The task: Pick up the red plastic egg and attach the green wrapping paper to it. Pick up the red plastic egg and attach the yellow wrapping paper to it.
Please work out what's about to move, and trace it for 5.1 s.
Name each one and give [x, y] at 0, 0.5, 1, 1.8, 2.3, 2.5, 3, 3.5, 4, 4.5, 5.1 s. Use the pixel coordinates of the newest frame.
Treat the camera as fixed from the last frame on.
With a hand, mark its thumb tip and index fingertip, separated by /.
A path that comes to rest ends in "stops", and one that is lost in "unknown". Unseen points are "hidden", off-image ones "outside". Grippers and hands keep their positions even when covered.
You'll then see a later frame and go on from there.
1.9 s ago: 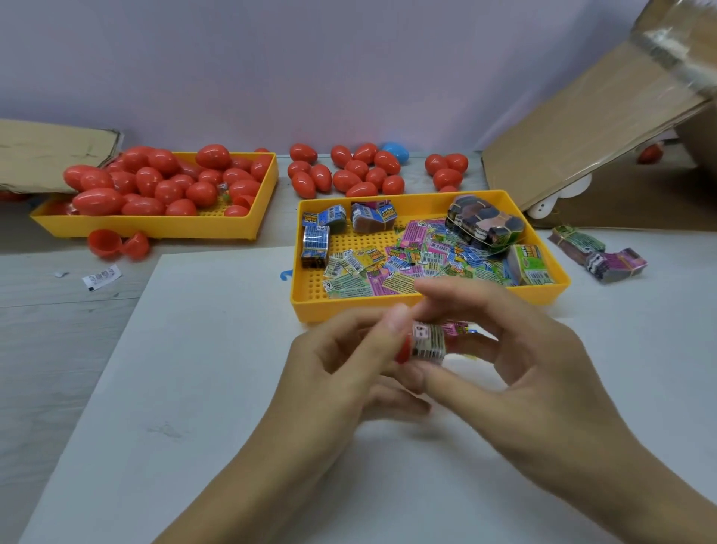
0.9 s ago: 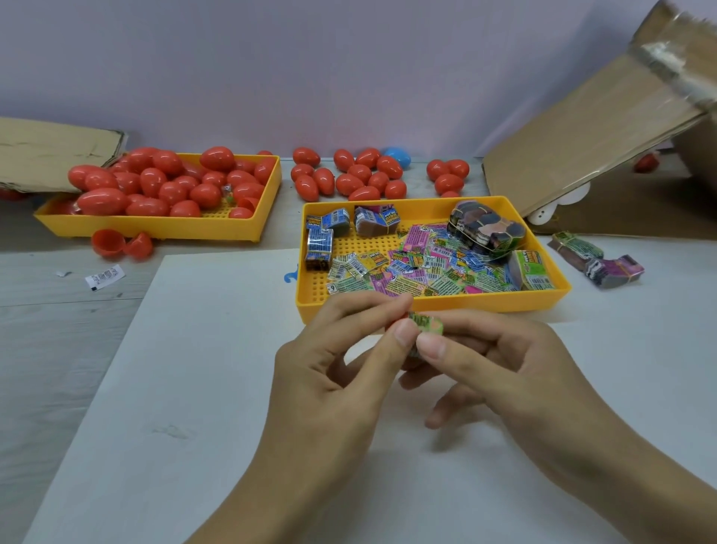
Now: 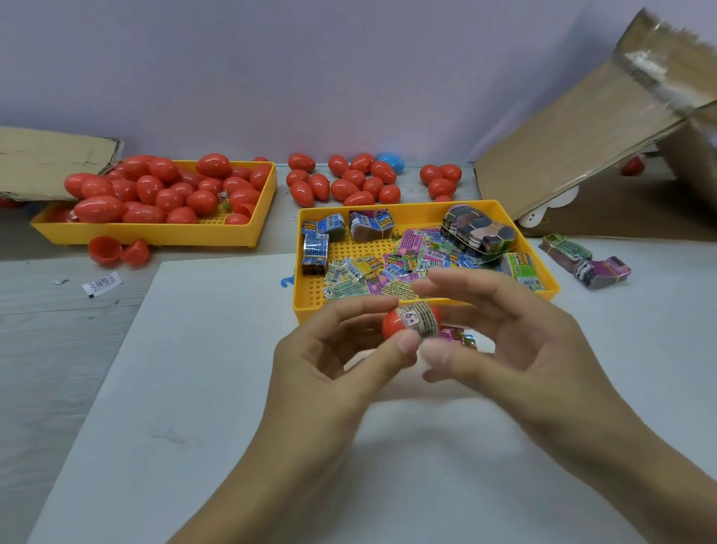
red plastic egg: hidden hidden hidden hidden hidden [293, 179] [395, 296] [380, 305] [373, 309] [387, 308] [366, 295]
left hand: [419, 344]/[406, 303] [386, 334]/[398, 322] [393, 334]/[394, 337] [211, 189]/[226, 174] [226, 182]/[235, 150] [283, 205]/[301, 153] [371, 321]/[386, 306] [388, 318]/[384, 289] [344, 283]/[365, 320] [375, 336]/[366, 257] [376, 313]/[352, 268]

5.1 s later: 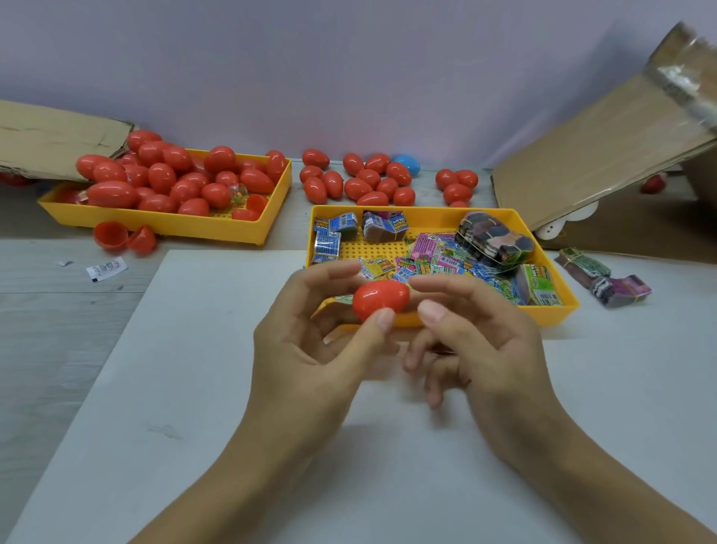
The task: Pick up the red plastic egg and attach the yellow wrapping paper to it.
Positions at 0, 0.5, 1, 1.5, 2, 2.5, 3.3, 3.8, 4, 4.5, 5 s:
red plastic egg: [381, 298] [388, 306] [368, 293] [347, 290] [353, 306] [336, 336] [335, 340] [319, 334] [323, 339] [324, 336] [343, 324]
yellow wrapping paper: hidden hidden [416, 289] [437, 292] [449, 281] [399, 301] [407, 309] [389, 325] [381, 319] [394, 323] [410, 325]
pink wrapping paper: hidden hidden hidden hidden [434, 302] [406, 352] [419, 365] [436, 388] [428, 373] [350, 353] [350, 353]
green wrapping paper: hidden hidden hidden [463, 307] [434, 359] stops
left hand: [390, 318]/[369, 269] [347, 307]/[372, 296] [367, 296]/[358, 271] [344, 283]/[346, 266] [335, 275]/[372, 277] [394, 308]/[388, 292] [381, 312]/[402, 324] [367, 311]/[372, 318] [378, 315]/[376, 313] [375, 314]/[377, 308] [389, 331]/[388, 300]
right hand: [418, 311]/[403, 293] [397, 333]/[399, 290] [421, 299]/[431, 278] [426, 300]/[428, 294] [451, 290]/[464, 234] [420, 312]/[409, 300] [418, 322]/[427, 252] [429, 332]/[421, 273] [433, 326]/[409, 309] [406, 338]/[399, 320] [421, 322]/[413, 335]

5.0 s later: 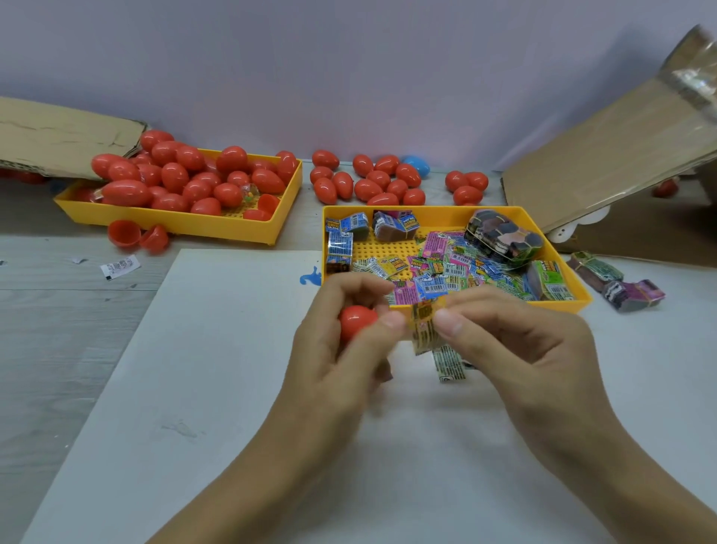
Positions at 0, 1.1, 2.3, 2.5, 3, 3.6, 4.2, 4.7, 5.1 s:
red plastic egg: [358, 324] [392, 310] [396, 311] [391, 305] [391, 306] [399, 315] [405, 319] [402, 318] [398, 321]
yellow wrapping paper: [426, 326] [432, 319] [432, 316] [432, 316] [430, 316] [434, 321] [445, 326] [441, 324] [435, 329]
left hand: [406, 332]/[403, 301] [387, 308]/[416, 274] [421, 323]/[413, 293] [415, 315]/[411, 281] [403, 316]/[403, 284] [415, 324]/[416, 297] [419, 326]/[416, 291] [420, 333]/[425, 292] [418, 331]/[417, 295]
right hand: [436, 323]/[429, 336] [444, 316]/[431, 329] [456, 313]/[438, 320] [476, 297]/[456, 302] [465, 306]/[432, 291] [443, 324]/[437, 317] [432, 329]/[423, 332] [436, 327]/[426, 333] [433, 337]/[440, 328]

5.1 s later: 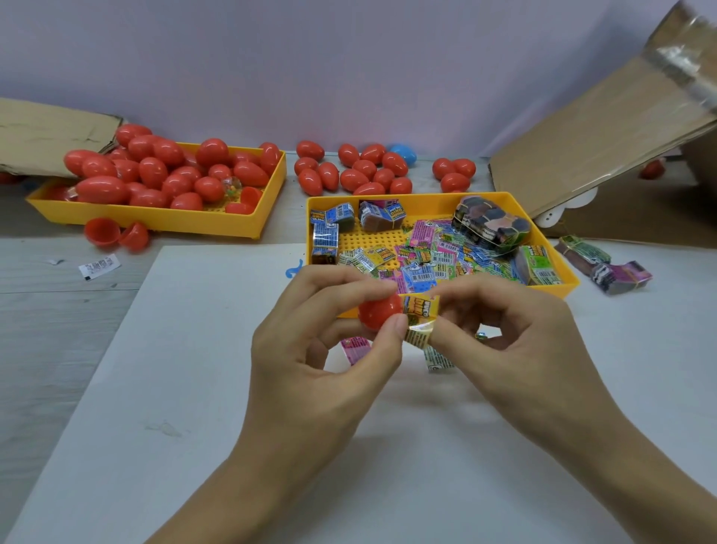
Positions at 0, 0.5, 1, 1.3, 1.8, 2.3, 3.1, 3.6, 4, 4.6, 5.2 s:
red plastic egg: [381, 311] [387, 314] [380, 310] [386, 318] [379, 310] [378, 307] [419, 314] [431, 326] [427, 328] [389, 316] [397, 314]
yellow wrapping paper: [419, 317] [424, 324] [416, 316] [420, 318] [413, 320] [409, 315] [443, 330] [441, 327] [428, 325] [394, 315] [404, 312]
left hand: [402, 320]/[399, 284] [402, 321]/[401, 268] [392, 314]/[399, 276] [393, 316]/[405, 285] [400, 311]/[396, 275] [388, 307]/[388, 259] [412, 325]/[413, 278] [417, 336]/[417, 292] [424, 342]/[421, 277] [414, 336]/[401, 297] [410, 336]/[407, 282]
right hand: [419, 326]/[425, 317] [430, 316]/[422, 303] [422, 309]/[417, 307] [427, 308]/[424, 311] [421, 322]/[402, 302] [440, 310]/[390, 329] [434, 302]/[388, 313] [435, 292]/[392, 305] [431, 293]/[390, 301] [417, 316]/[416, 342] [425, 307]/[407, 331]

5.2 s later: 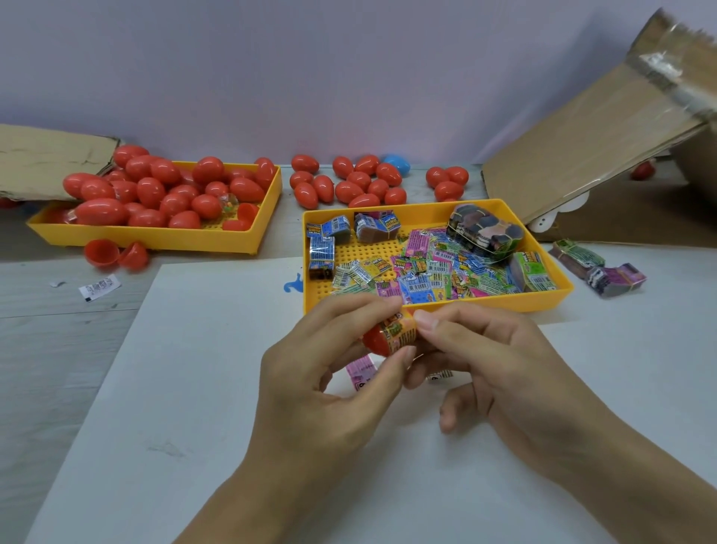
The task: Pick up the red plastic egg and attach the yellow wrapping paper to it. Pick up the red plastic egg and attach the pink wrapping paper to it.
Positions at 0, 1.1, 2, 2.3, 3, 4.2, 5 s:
red plastic egg: [390, 332] [393, 317] outside outside hidden hidden hidden
yellow wrapping paper: [397, 330] [394, 319] outside outside hidden hidden hidden
red plastic egg: hidden hidden hidden hidden hidden [425, 318] [396, 312]
left hand: [406, 349]/[401, 296] [386, 323]/[397, 298] [380, 335]/[384, 318] [375, 327]/[379, 324] [201, 164]/[211, 144] [430, 349]/[386, 261] [400, 308]/[389, 302]
right hand: [420, 320]/[403, 344] [417, 347]/[409, 294] outside [467, 284]/[446, 302] [412, 320]/[394, 341] [445, 286]/[444, 358] [433, 303]/[397, 306]

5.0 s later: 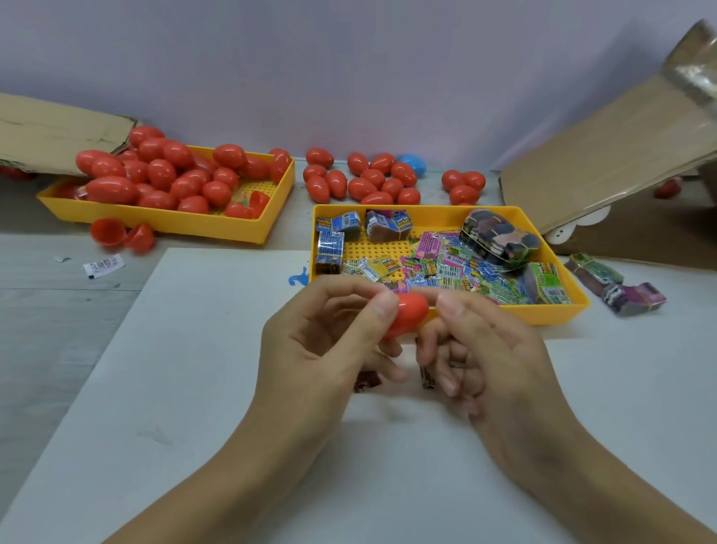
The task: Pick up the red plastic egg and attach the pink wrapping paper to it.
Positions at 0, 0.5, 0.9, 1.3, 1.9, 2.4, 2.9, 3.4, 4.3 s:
red plastic egg: [403, 313] [395, 311] [415, 314] [400, 318] [351, 285] [366, 310] [366, 345] [364, 345] [350, 346]
pink wrapping paper: [366, 381] [366, 381] [366, 381] [366, 381] [359, 381] [415, 320] [421, 343] [425, 357] [399, 367]
left hand: [408, 309]/[396, 303] [368, 277]/[393, 323] [413, 339]/[402, 268] [366, 290]/[398, 320] [340, 295]/[348, 257] [358, 296]/[372, 274] [420, 344]/[418, 348] [417, 349]/[411, 364] [401, 322]/[392, 364]
right hand: [444, 307]/[404, 307] [405, 348]/[397, 288] [450, 294]/[420, 329] [415, 351]/[409, 302] [363, 407]/[360, 386] [445, 312]/[456, 369] [442, 314]/[458, 377] [423, 369]/[402, 330] [396, 393]/[401, 312]

